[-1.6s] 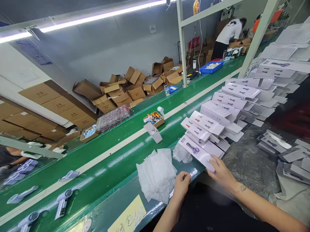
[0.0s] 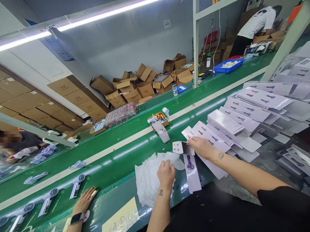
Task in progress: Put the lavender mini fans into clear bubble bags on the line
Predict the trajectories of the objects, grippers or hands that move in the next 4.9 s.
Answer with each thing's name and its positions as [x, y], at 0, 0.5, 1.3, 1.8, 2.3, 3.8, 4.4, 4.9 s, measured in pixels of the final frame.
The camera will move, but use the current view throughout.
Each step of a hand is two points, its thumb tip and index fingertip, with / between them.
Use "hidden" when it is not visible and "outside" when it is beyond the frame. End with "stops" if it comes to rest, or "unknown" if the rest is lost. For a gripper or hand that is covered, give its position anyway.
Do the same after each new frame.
lavender mini fan: hidden hidden [111, 192] [111, 192] [110, 185] [171, 208] [168, 220] [161, 226]
lavender mini fan: hidden hidden [100, 196] [113, 195] [119, 192] stops
clear bubble bag: hidden hidden hidden hidden hidden [157, 187] [160, 171] [153, 200]
open white fan box: [183, 148] [174, 156] stops
left hand: [170, 165]/[171, 162] [171, 181]/[169, 181] [111, 198]/[114, 197] [112, 194]/[111, 190] [125, 182]/[125, 181] [163, 204]/[167, 194] [159, 191]/[163, 185] [155, 199]/[158, 199]
right hand: [188, 143]/[191, 145] [171, 142]/[171, 143] [173, 156]/[166, 146] [178, 223]/[177, 225] [158, 217]/[160, 220] [171, 204]/[173, 181] [170, 221]/[173, 183] [168, 225]/[167, 200]

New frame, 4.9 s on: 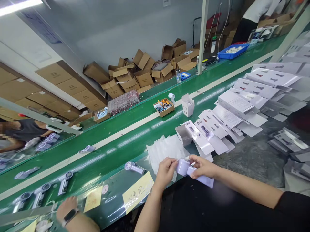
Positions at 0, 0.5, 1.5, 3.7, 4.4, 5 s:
lavender mini fan: [194, 173] [198, 174] [185, 172] hidden hidden hidden
lavender mini fan: [134, 168] [134, 168] [134, 168] [139, 154] [199, 161] [195, 161]
clear bubble bag: [175, 164] [181, 147] [186, 170] hidden hidden hidden
open white fan box: [183, 134] [183, 134] [183, 134] [175, 113] [189, 106] [189, 106]
left hand: [177, 163]/[179, 164] [177, 171]/[180, 165] [189, 177]/[185, 161] [144, 153]/[145, 156] [176, 147]/[177, 147] [173, 146]/[174, 148]
right hand: [192, 179]/[187, 164] [194, 173]/[193, 161] [188, 160]/[192, 164] [172, 114]/[175, 114] [196, 154]/[191, 149] [192, 158]/[185, 153]

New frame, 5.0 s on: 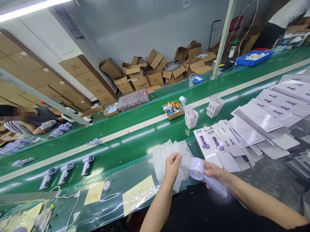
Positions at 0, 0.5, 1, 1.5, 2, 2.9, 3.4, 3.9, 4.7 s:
lavender mini fan: [207, 177] [206, 175] [205, 174] [207, 183] [192, 172] [169, 145] [170, 117] [177, 117] hidden
clear bubble bag: [184, 161] [181, 152] [185, 151] [195, 167] [190, 170] [166, 146] [169, 120] [177, 120] hidden
open white fan box: hidden hidden hidden hidden hidden [183, 124] [177, 127] [180, 123] [185, 118]
left hand: [182, 156]/[183, 157] [188, 169]/[191, 170] [187, 168]/[190, 166] [191, 173]/[192, 173] [193, 190]/[182, 155] [159, 146]/[158, 146] [168, 122]/[164, 122] [180, 125]/[180, 120] [175, 162]/[176, 162]
right hand: [204, 173]/[195, 165] [197, 168]/[196, 167] [198, 163]/[200, 163] [207, 174]/[214, 180] [201, 170]/[202, 174] [187, 119]/[183, 118] [179, 120]/[176, 121] [180, 118]/[179, 120] [187, 119]/[183, 113]

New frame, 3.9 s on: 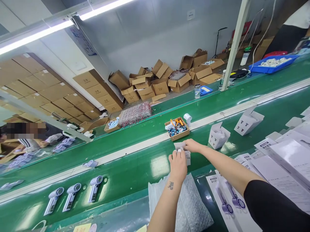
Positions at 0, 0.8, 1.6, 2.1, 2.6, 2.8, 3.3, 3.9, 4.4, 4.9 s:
clear bubble bag: hidden [190, 209] [196, 205] [206, 228] outside outside outside outside outside outside
open white fan box: [184, 153] [211, 140] stops
left hand: [184, 159]/[184, 152] [176, 228]/[178, 224] [200, 228]/[202, 224] outside outside outside outside outside outside outside
right hand: [184, 147]/[184, 149] [193, 158]/[188, 147] outside outside/[215, 230] outside outside outside outside outside outside

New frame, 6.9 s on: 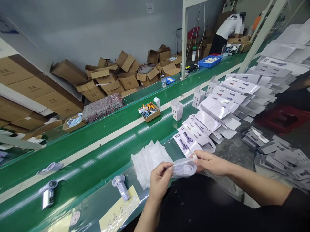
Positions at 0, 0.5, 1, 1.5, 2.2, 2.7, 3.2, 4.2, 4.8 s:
lavender mini fan: [184, 168] [180, 165] [161, 156] [152, 124] [165, 109] [161, 115] hidden hidden hidden
lavender mini fan: [121, 187] [121, 187] [121, 187] [121, 187] [121, 187] [121, 187] [121, 187] [183, 153] [183, 170]
clear bubble bag: [183, 168] [179, 166] [161, 156] [150, 126] [165, 109] [161, 115] hidden hidden hidden
open white fan box: hidden [209, 147] [179, 113] [160, 116] [165, 118] [164, 115] [163, 116] stops
left hand: [172, 169]/[173, 166] [173, 166]/[174, 168] [153, 159]/[150, 159] [146, 128]/[144, 130] [164, 111]/[163, 109] [164, 119]/[165, 115] [129, 153]/[128, 154] [164, 181]/[166, 179] [161, 164]/[162, 165]
right hand: [193, 159]/[193, 161] [213, 149]/[210, 137] [188, 112]/[186, 110] [157, 114]/[152, 111] [161, 116]/[158, 115] [162, 113]/[161, 114] unknown

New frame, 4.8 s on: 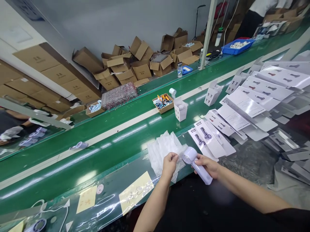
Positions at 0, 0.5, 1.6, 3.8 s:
lavender mini fan: [197, 165] [197, 155] [202, 168] [209, 175]
clear bubble bag: [178, 159] [179, 158] [185, 164] [195, 165]
left hand: [178, 157]/[178, 158] [177, 150]/[177, 151] [190, 160]/[191, 161] [203, 168]/[207, 163]
right hand: [196, 162]/[191, 157] [199, 157]/[190, 151] [203, 164]/[195, 158] [204, 165]/[205, 166]

